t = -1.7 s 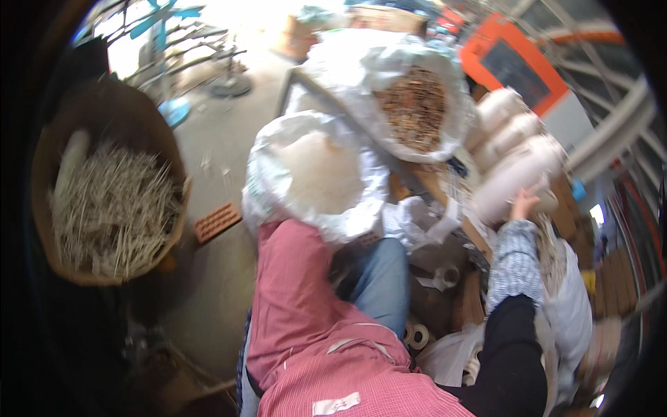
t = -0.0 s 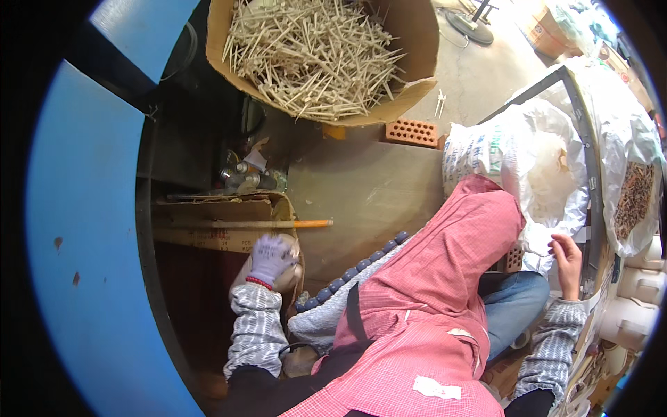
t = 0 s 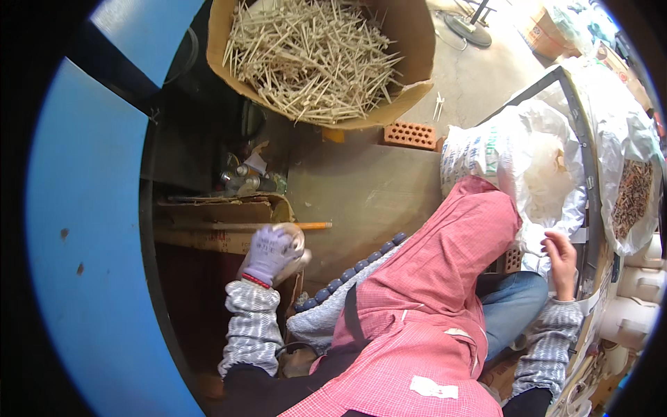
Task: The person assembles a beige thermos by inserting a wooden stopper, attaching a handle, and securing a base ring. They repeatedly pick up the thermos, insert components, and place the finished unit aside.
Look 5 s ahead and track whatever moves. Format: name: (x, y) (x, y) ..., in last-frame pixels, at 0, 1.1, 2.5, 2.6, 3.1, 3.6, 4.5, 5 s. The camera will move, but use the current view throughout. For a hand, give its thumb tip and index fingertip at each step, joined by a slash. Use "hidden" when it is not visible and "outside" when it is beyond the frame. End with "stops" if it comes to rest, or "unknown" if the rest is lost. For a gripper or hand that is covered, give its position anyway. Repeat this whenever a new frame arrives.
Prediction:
beige thermos shell: (273, 256) (537, 184) (587, 259) (585, 260) (587, 274) (478, 289) (490, 313) (489, 312)
left hand: (298, 259)/(287, 252) (528, 99)/(511, 101) (575, 296)/(614, 271) (574, 297)/(610, 274) (569, 311)/(603, 296) (458, 212)/(452, 190) (511, 272)/(508, 260) (509, 264)/(502, 259)
right hand: (544, 243)/(541, 233) (512, 186)/(512, 187) (570, 292)/(585, 285) (570, 292)/(585, 284) (578, 316)/(578, 306) (604, 201)/(605, 201) (525, 274)/(532, 268) (520, 277)/(528, 273)

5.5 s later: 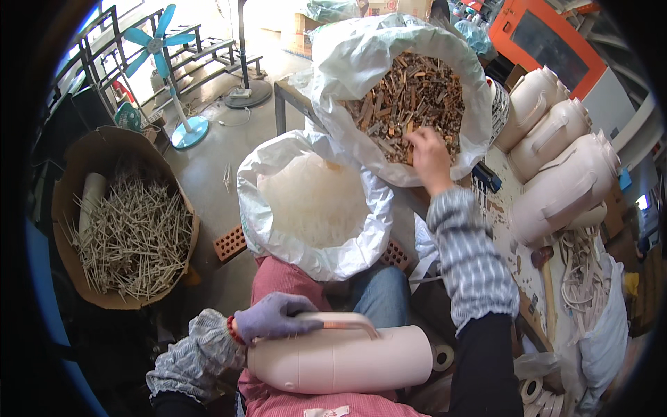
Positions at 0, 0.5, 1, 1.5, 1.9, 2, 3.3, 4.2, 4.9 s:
beige thermos shell: (340, 360) (312, 349) (299, 356) (311, 355) (313, 354) (311, 354) (454, 299) (446, 281) (319, 302)
wooden-handled mallet: (547, 287) (547, 287) (547, 287) (547, 287) (547, 287) (547, 287) (547, 287) (508, 248) (546, 281)
small copper-colored handle insert: (410, 129) (366, 201) (296, 379) (301, 377) (305, 375) (305, 378) hidden hidden hidden
left hand: (317, 327)/(315, 319) (292, 380)/(300, 353) (292, 393)/(286, 369) (292, 394)/(304, 373) (299, 391)/(293, 370) (298, 393)/(286, 373) (410, 234)/(410, 226) (401, 209)/(403, 203) (297, 212)/(291, 215)
right hand: (408, 149)/(398, 141) (370, 214)/(368, 209) (304, 391)/(313, 382) (312, 390)/(318, 379) (320, 380)/(317, 377) (320, 382)/(318, 377) (523, 265)/(527, 256) (494, 251)/(497, 241) (480, 230)/(482, 224)

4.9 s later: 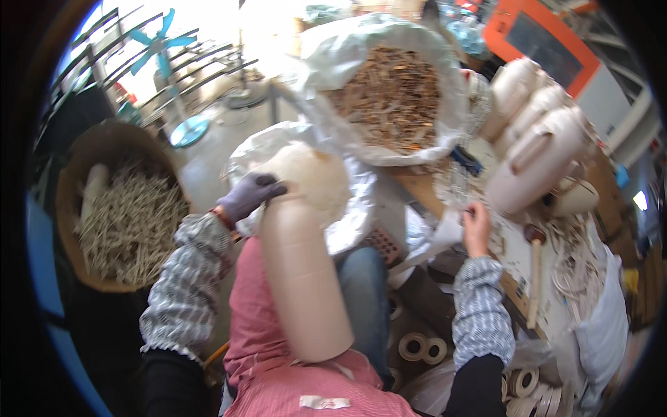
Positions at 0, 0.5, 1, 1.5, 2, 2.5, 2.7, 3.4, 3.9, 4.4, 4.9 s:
beige thermos shell: (304, 276) (300, 282) (300, 283) (300, 283) (270, 282) (237, 298) (238, 296) (256, 299) (277, 286) (279, 274) (289, 311)
beige round base ring: hidden hidden hidden hidden hidden hidden hidden (429, 295) (348, 261) (373, 267) hidden
black brand sticker: hidden (330, 269) (290, 272) (294, 269) (240, 265) hidden hidden hidden hidden hidden hidden
left hand: (286, 189)/(282, 193) (272, 242)/(274, 197) (278, 257)/(283, 219) (275, 270)/(283, 217) (281, 199)/(267, 195) (188, 239)/(194, 230) (187, 225)/(200, 235) (180, 259)/(199, 265) (188, 287)/(204, 286) (170, 274)/(182, 262) (222, 293)/(248, 264)
right hand: (466, 215)/(468, 209) (346, 267)/(348, 267) (300, 266)/(307, 268) (293, 267)/(308, 259) (404, 304)/(406, 303) (382, 321)/(389, 321) (374, 316)/(379, 321) (419, 300)/(428, 294) (344, 290)/(353, 265) (371, 258)/(362, 246) (347, 281)/(347, 276)

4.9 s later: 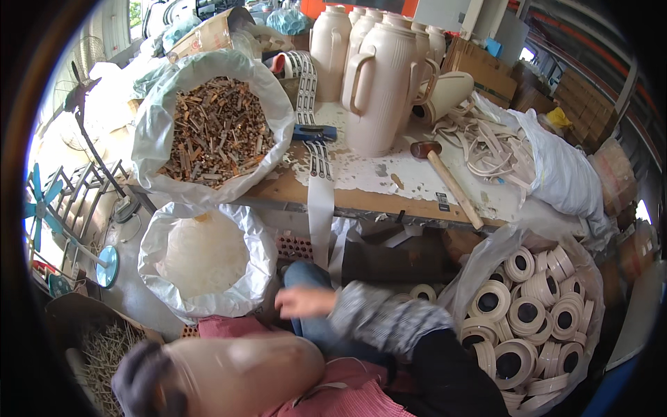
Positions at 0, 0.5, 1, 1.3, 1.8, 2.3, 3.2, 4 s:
beige thermos shell: (238, 373) (236, 334) (281, 379) (281, 379) (281, 379) (281, 379) (356, 161) (336, 73)
beige U-shaped carry handle: hidden (474, 154) (464, 118) (297, 261) (233, 281) (238, 296) (366, 239) (323, 67)
left hand: (174, 393)/(166, 363) (226, 361)/(208, 345) (317, 340)/(303, 304) (265, 316)/(264, 289) (236, 360)/(234, 358) (246, 358)/(252, 356) (191, 352)/(191, 338) (197, 404)/(193, 399)
right hand: (283, 310)/(282, 306) (476, 175)/(478, 167) (468, 156)/(451, 146) (358, 271)/(332, 213) (296, 331)/(278, 325) (300, 324)/(286, 319) (412, 134)/(399, 139) (319, 161)/(315, 146)

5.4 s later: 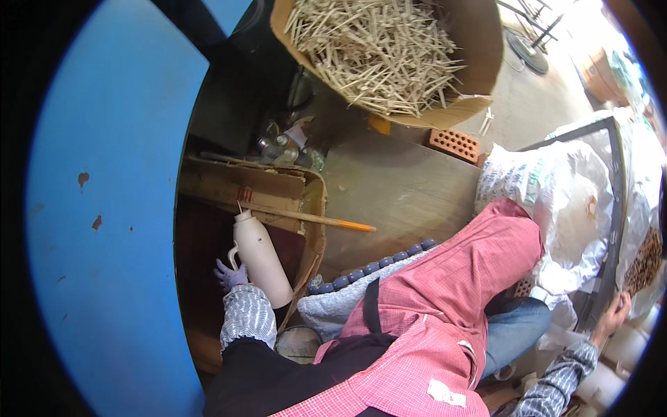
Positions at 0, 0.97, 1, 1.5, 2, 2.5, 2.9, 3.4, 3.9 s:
beige thermos shell: (262, 260) (480, 262) (477, 260) (482, 261) (491, 266) (494, 264) (470, 252) (404, 149) (390, 149)
black brand sticker: hidden (596, 270) (591, 268) (549, 289) (549, 281) (553, 285) (525, 283) hidden hidden
left hand: (247, 266)/(219, 261) (586, 258)/(587, 205) (583, 250)/(584, 205) (564, 250)/(581, 229) (552, 274)/(578, 246) (556, 277)/(585, 248) (599, 263)/(593, 223) (612, 178)/(604, 162) (511, 81)/(499, 78)
right hand: (619, 296)/(622, 293) (566, 303)/(584, 280) (562, 300)/(581, 281) (558, 293)/(559, 293) (556, 287)/(556, 293) (546, 279)/(555, 287) (545, 279)/(542, 265) (558, 249)/(557, 242) (547, 236)/(548, 233)

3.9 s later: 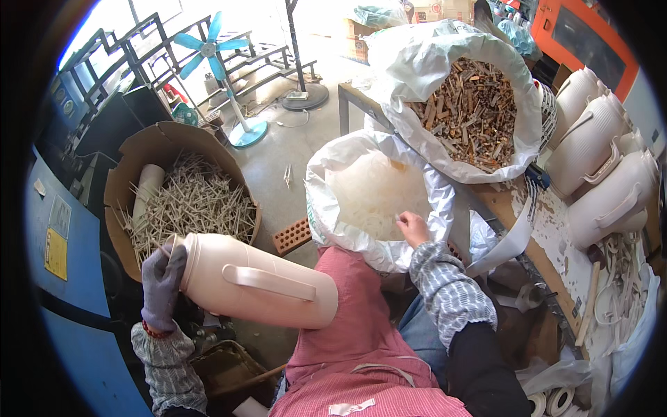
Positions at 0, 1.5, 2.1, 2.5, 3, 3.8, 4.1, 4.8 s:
beige thermos shell: (255, 281) (390, 232) (389, 238) (392, 237) (329, 234) (378, 333) (401, 353) (396, 353)
small copper-colored handle insert: hidden hidden hidden hidden hidden (460, 146) (391, 289) (384, 302)
left hand: (176, 251)/(178, 249) (450, 273)/(470, 207) (460, 285)/(486, 236) (465, 286)/(493, 239) (294, 264)/(240, 177) (363, 342)/(371, 304) (380, 318)/(383, 304) (381, 311)/(381, 307)
right hand: (399, 221)/(399, 217) (459, 254)/(452, 247) (454, 260)/(455, 258) (457, 265)/(457, 260) (493, 172)/(486, 166) (463, 155)/(462, 146) (403, 294)/(405, 284) (399, 315)/(403, 309)

